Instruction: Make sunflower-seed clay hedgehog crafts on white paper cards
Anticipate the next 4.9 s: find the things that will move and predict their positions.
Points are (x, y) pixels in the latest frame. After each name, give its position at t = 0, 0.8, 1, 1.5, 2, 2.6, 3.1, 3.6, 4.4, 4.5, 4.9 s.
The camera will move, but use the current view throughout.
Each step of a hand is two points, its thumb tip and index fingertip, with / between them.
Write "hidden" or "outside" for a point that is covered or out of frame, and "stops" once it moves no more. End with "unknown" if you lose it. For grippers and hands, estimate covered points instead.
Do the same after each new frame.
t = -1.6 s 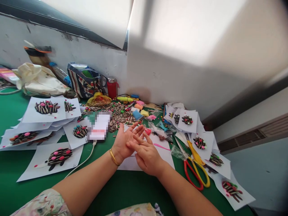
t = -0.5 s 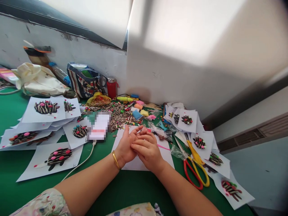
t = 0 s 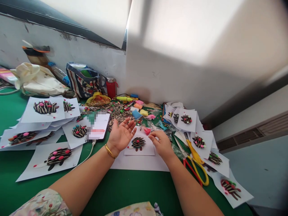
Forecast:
small red clay ball: (149, 136) (145, 139) (144, 139) stops
clear plastic bag of brown clay: (157, 129) (157, 129) (157, 129) (157, 129) (157, 129) (158, 131) (158, 131) (154, 129) (162, 133) stops
left hand: (116, 119)/(128, 119) (117, 120)/(128, 120) (117, 120)/(129, 120) (117, 120)/(128, 121) (118, 120)/(129, 121) (121, 121)/(130, 121) (128, 122)/(132, 122) stops
right hand: (150, 136)/(149, 137) (146, 139)/(144, 138) (145, 139)/(144, 139) (144, 140)/(144, 140) (149, 136)/(147, 135) (160, 136)/(162, 128) (165, 134)/(163, 125) (153, 134)/(152, 128) (164, 129)/(161, 126) (165, 128)/(163, 123) (160, 129)/(159, 130)

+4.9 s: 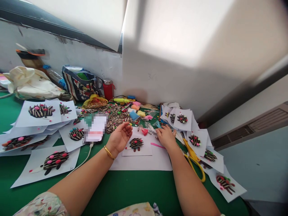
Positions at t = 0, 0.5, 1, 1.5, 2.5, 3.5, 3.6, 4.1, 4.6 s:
small plastic bag of blue clay: (158, 125) (147, 126) (143, 132) (145, 133) (145, 136) (145, 140) stops
left hand: (127, 124)/(128, 123) (134, 126)/(133, 125) (140, 132)/(139, 129) (140, 133)/(136, 133) (141, 137)/(143, 137) (144, 142)/(146, 141) (143, 142)/(147, 140) (144, 143)/(148, 142) (142, 140)/(147, 137)
right hand: (157, 129)/(157, 130) (152, 134)/(148, 132) (144, 140)/(145, 128) (146, 138)/(144, 134) (145, 139)/(143, 137) (144, 141)/(143, 143) (144, 141)/(142, 144) (144, 142)/(144, 143) (146, 140)/(145, 141)

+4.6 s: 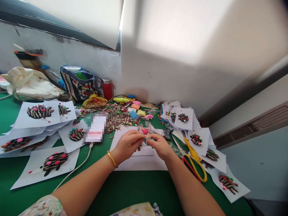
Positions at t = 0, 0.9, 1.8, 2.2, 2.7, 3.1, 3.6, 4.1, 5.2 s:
small plastic bag of blue clay: (146, 140) (145, 137) (146, 139) (148, 132) (147, 137) (156, 130) (152, 130) stops
left hand: (142, 140)/(147, 137) (139, 134)/(143, 131) (142, 138)/(147, 137) (141, 134)/(140, 132) (142, 138)/(145, 134) (138, 128)/(139, 129) (138, 130)/(139, 128) (141, 133)/(139, 132) (118, 124)/(134, 124)
right hand: (145, 140)/(145, 141) (146, 137)/(143, 136) (145, 139)/(145, 140) (149, 134)/(150, 135) (145, 138)/(144, 137) (156, 130)/(156, 130) (156, 129)/(154, 128) (156, 129)/(155, 123) (130, 152)/(126, 144)

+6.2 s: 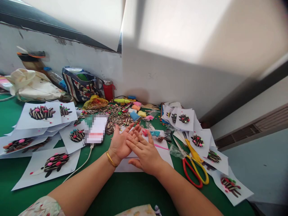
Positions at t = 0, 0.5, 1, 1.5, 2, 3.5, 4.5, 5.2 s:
small blue clay ball: hidden hidden hidden (148, 137) (144, 143) (145, 141) (143, 143) (144, 146)
left hand: (117, 124)/(132, 124) (116, 123)/(131, 123) (116, 123)/(129, 123) (114, 122)/(127, 121) (112, 123)/(122, 122) (115, 124)/(123, 123) stops
right hand: (127, 163)/(125, 144) (129, 165)/(122, 153) (134, 156)/(126, 143) (148, 138)/(146, 137) (146, 143)/(144, 143) (147, 143)/(144, 141) (147, 144)/(144, 144) (148, 147)/(145, 148)

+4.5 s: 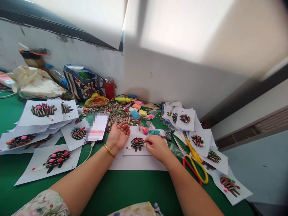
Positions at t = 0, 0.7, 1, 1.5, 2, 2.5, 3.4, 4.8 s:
white card with seed-and-clay hedgehog: (138, 143) (138, 143) (138, 143) (138, 143) (138, 143) (138, 143) (135, 146) (136, 154)
pink plastic clay tool: (161, 145) (161, 145) (161, 145) (161, 145) (161, 145) (161, 145) (152, 148) (147, 170)
left hand: (117, 122)/(124, 122) (117, 123)/(124, 122) (117, 123)/(124, 122) (118, 123)/(125, 123) (123, 121)/(126, 122) (130, 136)/(131, 134) (126, 139)/(126, 139) (129, 158)/(124, 161)
right hand: (148, 143)/(144, 143) (148, 145)/(145, 147) (147, 147)/(145, 147) (145, 148)/(145, 147) (148, 145)/(148, 144) (155, 140)/(153, 141) (153, 148)/(151, 146) (148, 164)/(144, 160)

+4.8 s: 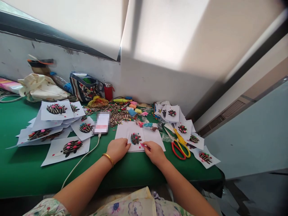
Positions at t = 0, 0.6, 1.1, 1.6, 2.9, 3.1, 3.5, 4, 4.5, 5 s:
white card with seed-and-clay hedgehog: (135, 139) (136, 139) (136, 139) (136, 139) (141, 121) (143, 120) (140, 121) (138, 122) (140, 119) (139, 119)
pink plastic clay tool: (144, 145) (142, 147) (142, 146) (152, 139) hidden hidden hidden hidden hidden hidden
left hand: (130, 144)/(126, 147) (130, 144)/(126, 146) (130, 144)/(126, 146) (129, 144)/(125, 147) (124, 122)/(127, 123) (132, 120)/(137, 118) (130, 121)/(134, 119) stops
right hand: (145, 147)/(142, 145) (145, 147)/(142, 147) (144, 148)/(142, 147) (155, 142)/(150, 137) (147, 127)/(147, 127) (147, 127)/(147, 125) (145, 127)/(144, 126) (146, 127)/(145, 129) (147, 125)/(145, 126) (147, 125)/(145, 126)

